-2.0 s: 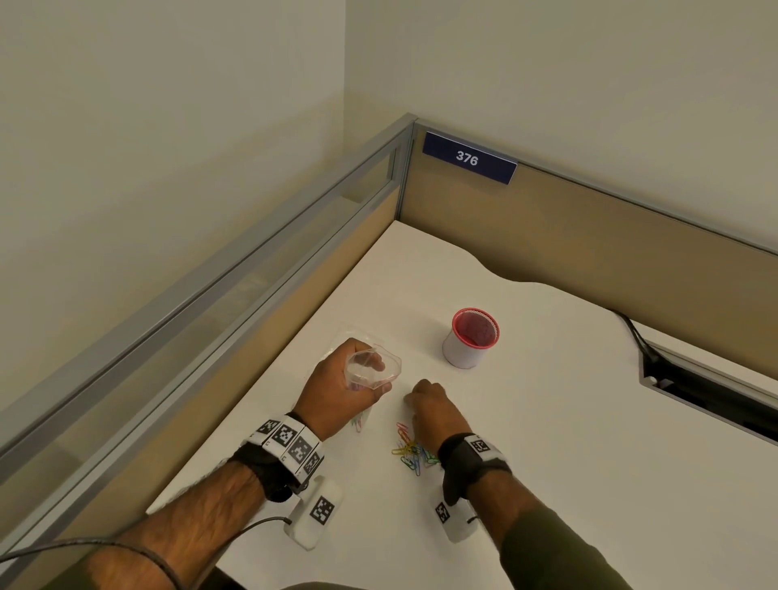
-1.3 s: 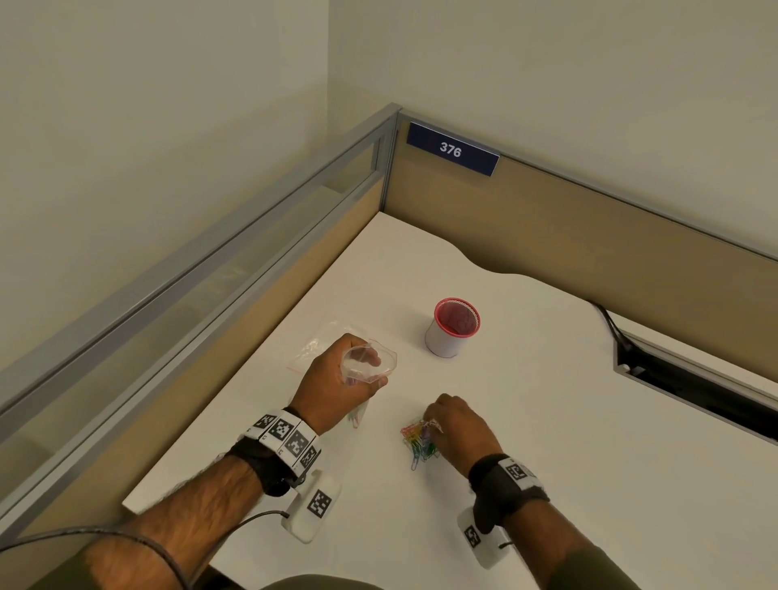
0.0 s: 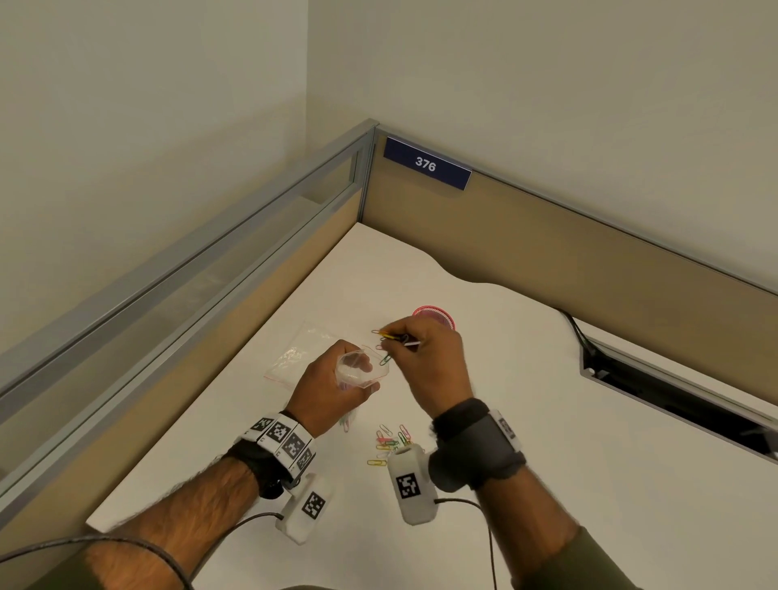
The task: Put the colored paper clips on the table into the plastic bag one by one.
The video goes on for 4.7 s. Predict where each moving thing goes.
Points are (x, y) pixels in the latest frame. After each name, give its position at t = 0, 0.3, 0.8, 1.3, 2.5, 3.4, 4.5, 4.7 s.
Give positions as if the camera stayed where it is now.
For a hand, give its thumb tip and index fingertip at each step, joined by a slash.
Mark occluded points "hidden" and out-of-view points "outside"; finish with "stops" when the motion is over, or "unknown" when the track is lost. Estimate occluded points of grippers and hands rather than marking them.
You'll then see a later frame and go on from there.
small clear plastic bag: (359, 373) (354, 374) (348, 378) (346, 373) (346, 372) (354, 375) (342, 376) (344, 373)
bunch of colored paper clips: (391, 440) (391, 440) (391, 440) (391, 440) (397, 461) (399, 451) stops
left hand: (376, 384)/(366, 361) (378, 383)/(366, 363) (366, 386)/(354, 365) (365, 380)/(352, 360) (363, 378)/(352, 358) (369, 383)/(358, 362) (362, 384)/(350, 363) (363, 381)/(350, 361)
right hand: (386, 342)/(379, 335) (361, 353)/(360, 350) (420, 415)/(411, 407) (404, 483)/(417, 457) (394, 484)/(386, 438) (414, 374)/(410, 367) (423, 425)/(412, 410) (406, 447)/(394, 441)

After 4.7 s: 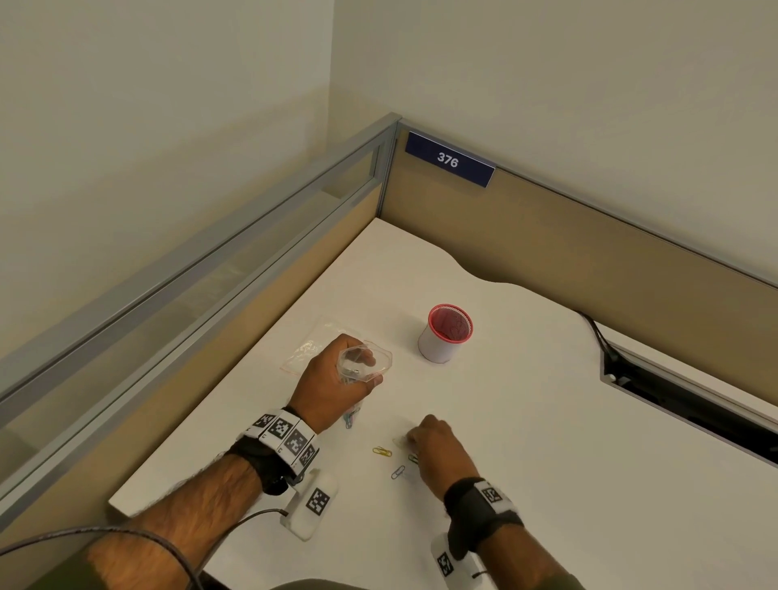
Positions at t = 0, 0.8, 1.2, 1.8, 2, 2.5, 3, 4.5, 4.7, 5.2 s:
right hand: (419, 445)/(407, 439) (379, 438)/(375, 427) (410, 444)/(409, 431) (404, 450)/(402, 450) (407, 440)/(408, 443) (422, 371)/(416, 366) (416, 341)/(406, 334) (418, 463)/(408, 456) (414, 452)/(413, 457) (434, 433)/(425, 435)

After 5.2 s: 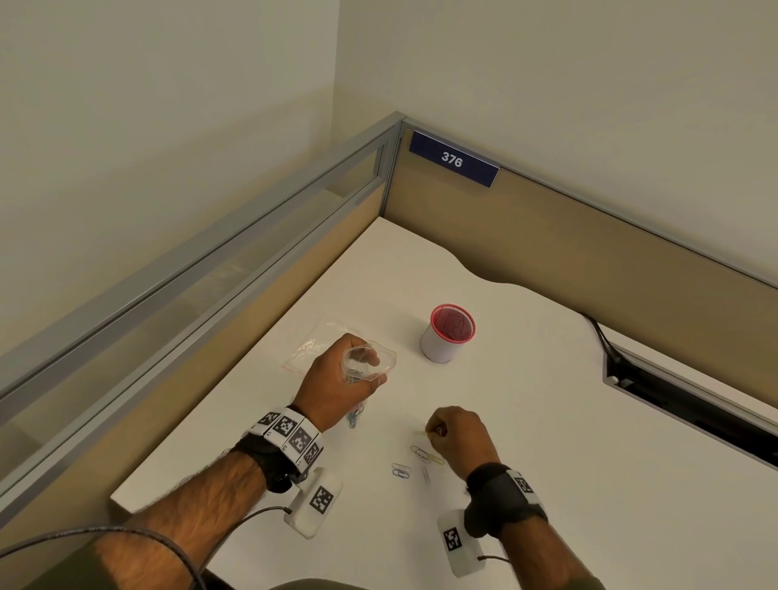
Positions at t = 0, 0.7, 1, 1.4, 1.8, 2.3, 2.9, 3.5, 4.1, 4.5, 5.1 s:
small clear plastic bag: (365, 369) (370, 372) (360, 371) (365, 370) (365, 371) (371, 372) (365, 372) (372, 375) (364, 367) (367, 360) (328, 353)
left hand: (382, 377)/(370, 355) (390, 379)/(378, 361) (378, 378)/(367, 357) (382, 378)/(371, 357) (382, 377)/(372, 355) (389, 380)/(377, 358) (384, 380)/(372, 358) (395, 381)/(385, 360) (382, 375)/(372, 353) (384, 368)/(373, 347) (345, 359)/(332, 340)
right hand: (436, 433)/(427, 436) (390, 349)/(379, 348) (427, 401)/(421, 396) (403, 470)/(400, 477) (447, 449)/(443, 451) (420, 465)/(416, 463) (431, 411)/(431, 411) (388, 355)/(385, 352) (436, 474)/(442, 463) (420, 465)/(415, 460) (416, 451)/(418, 452)

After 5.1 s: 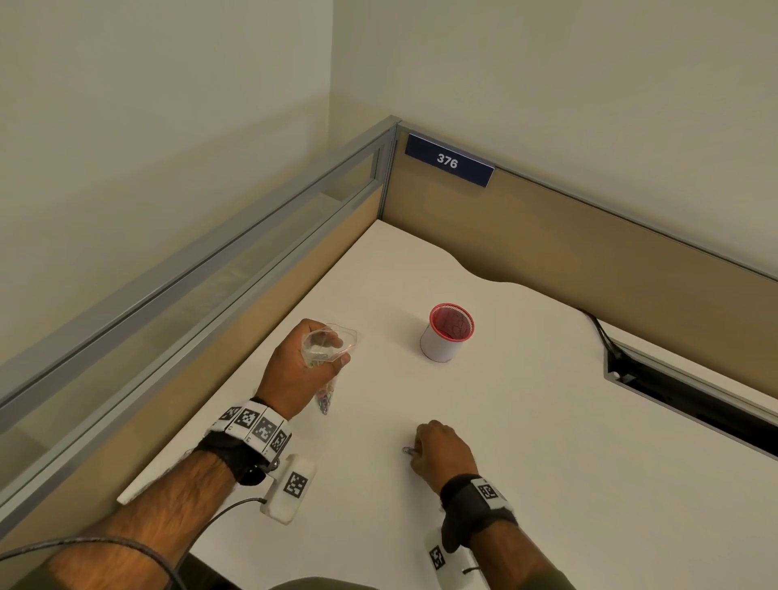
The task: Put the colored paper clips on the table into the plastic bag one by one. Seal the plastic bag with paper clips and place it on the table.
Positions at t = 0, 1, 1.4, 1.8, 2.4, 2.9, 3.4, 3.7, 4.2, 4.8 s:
small clear plastic bag: (327, 353) (324, 363) (330, 359) (344, 362) (346, 368) (336, 365) (339, 367) (342, 367) (344, 372) (349, 379)
dark paper clip: hidden hidden (387, 463) (387, 463) (387, 463) (383, 461) (380, 463) (379, 465) (401, 397) hidden
left hand: (344, 358)/(331, 340) (342, 367)/(330, 349) (349, 363)/(337, 345) (362, 369)/(351, 350) (363, 375)/(352, 354) (352, 372)/(342, 353) (357, 372)/(346, 354) (360, 374)/(349, 354) (363, 379)/(352, 357) (374, 385)/(362, 364)
right hand: (418, 449)/(420, 450) (418, 460)/(413, 455) (419, 458)/(415, 458) (399, 366)/(398, 367) (402, 408)/(403, 406) (396, 457)/(394, 460) (383, 468)/(387, 459) (384, 466)/(388, 459) (405, 396)/(398, 389) (363, 365)/(362, 355)

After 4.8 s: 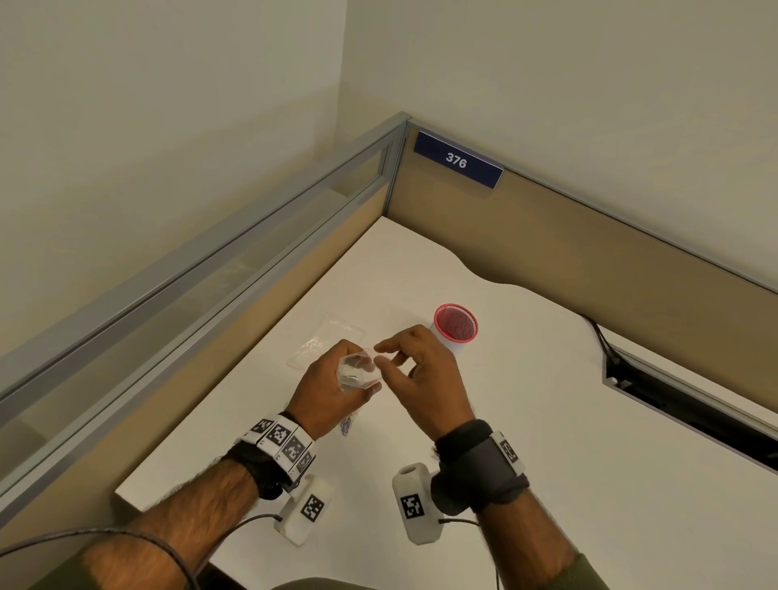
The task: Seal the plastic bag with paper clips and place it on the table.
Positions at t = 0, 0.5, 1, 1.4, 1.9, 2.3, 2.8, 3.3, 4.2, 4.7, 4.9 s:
small clear plastic bag: (356, 377) (365, 427) (364, 506) (366, 470) (409, 433) (428, 410) (436, 401) (438, 401) (427, 398) stops
bunch of colored paper clips: hidden (372, 471) (367, 525) (359, 487) (399, 448) (423, 423) (438, 413) (438, 412) (425, 408) (425, 404) (425, 401)
left hand: (381, 384)/(369, 362) (391, 429)/(373, 391) (347, 434)/(361, 417) (351, 415)/(360, 418) (384, 394)/(390, 400) (404, 393)/(405, 376) (411, 378)/(411, 375) (448, 386)/(445, 377) (435, 376)/(429, 374) (412, 374)/(406, 373) (403, 370)/(399, 373)
right hand: (372, 365)/(371, 354) (389, 426)/(378, 428) (377, 480)/(368, 484) (412, 473)/(401, 472) (445, 451)/(452, 415) (458, 407)/(456, 411) (465, 388)/(462, 386) (453, 377)/(453, 380) (451, 377)/(451, 381) (458, 384)/(460, 388) (464, 384)/(465, 389)

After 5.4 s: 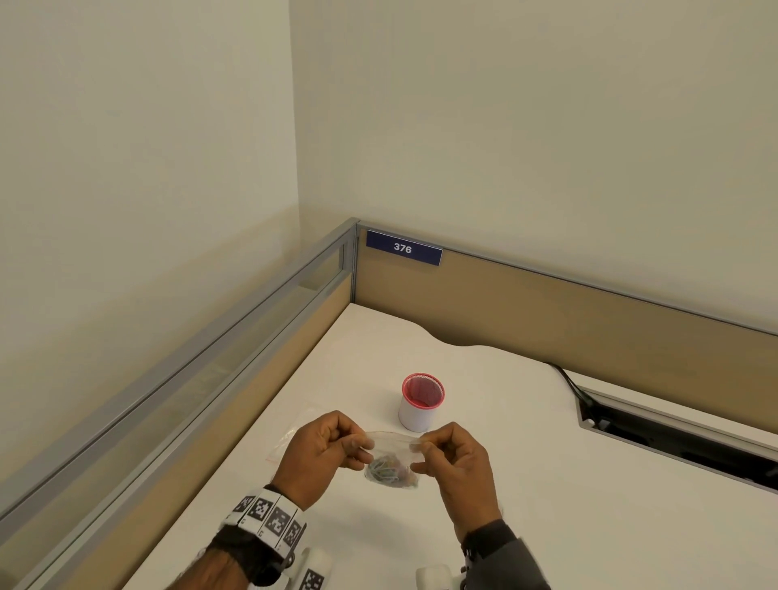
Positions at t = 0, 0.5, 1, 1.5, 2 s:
small clear plastic bag: (391, 460) (382, 460) (375, 446) (375, 467) (395, 466)
bunch of colored paper clips: (389, 470) (387, 470) (378, 450) (377, 467) (396, 444)
left hand: (357, 437)/(357, 441) (335, 430)/(344, 447) (366, 426)/(372, 437) (391, 439)/(374, 431) (382, 434)/(381, 408)
right hand: (424, 451)/(424, 454) (402, 441)/(401, 444) (401, 464)/(392, 463) (415, 467)/(403, 469) (392, 462)/(397, 449)

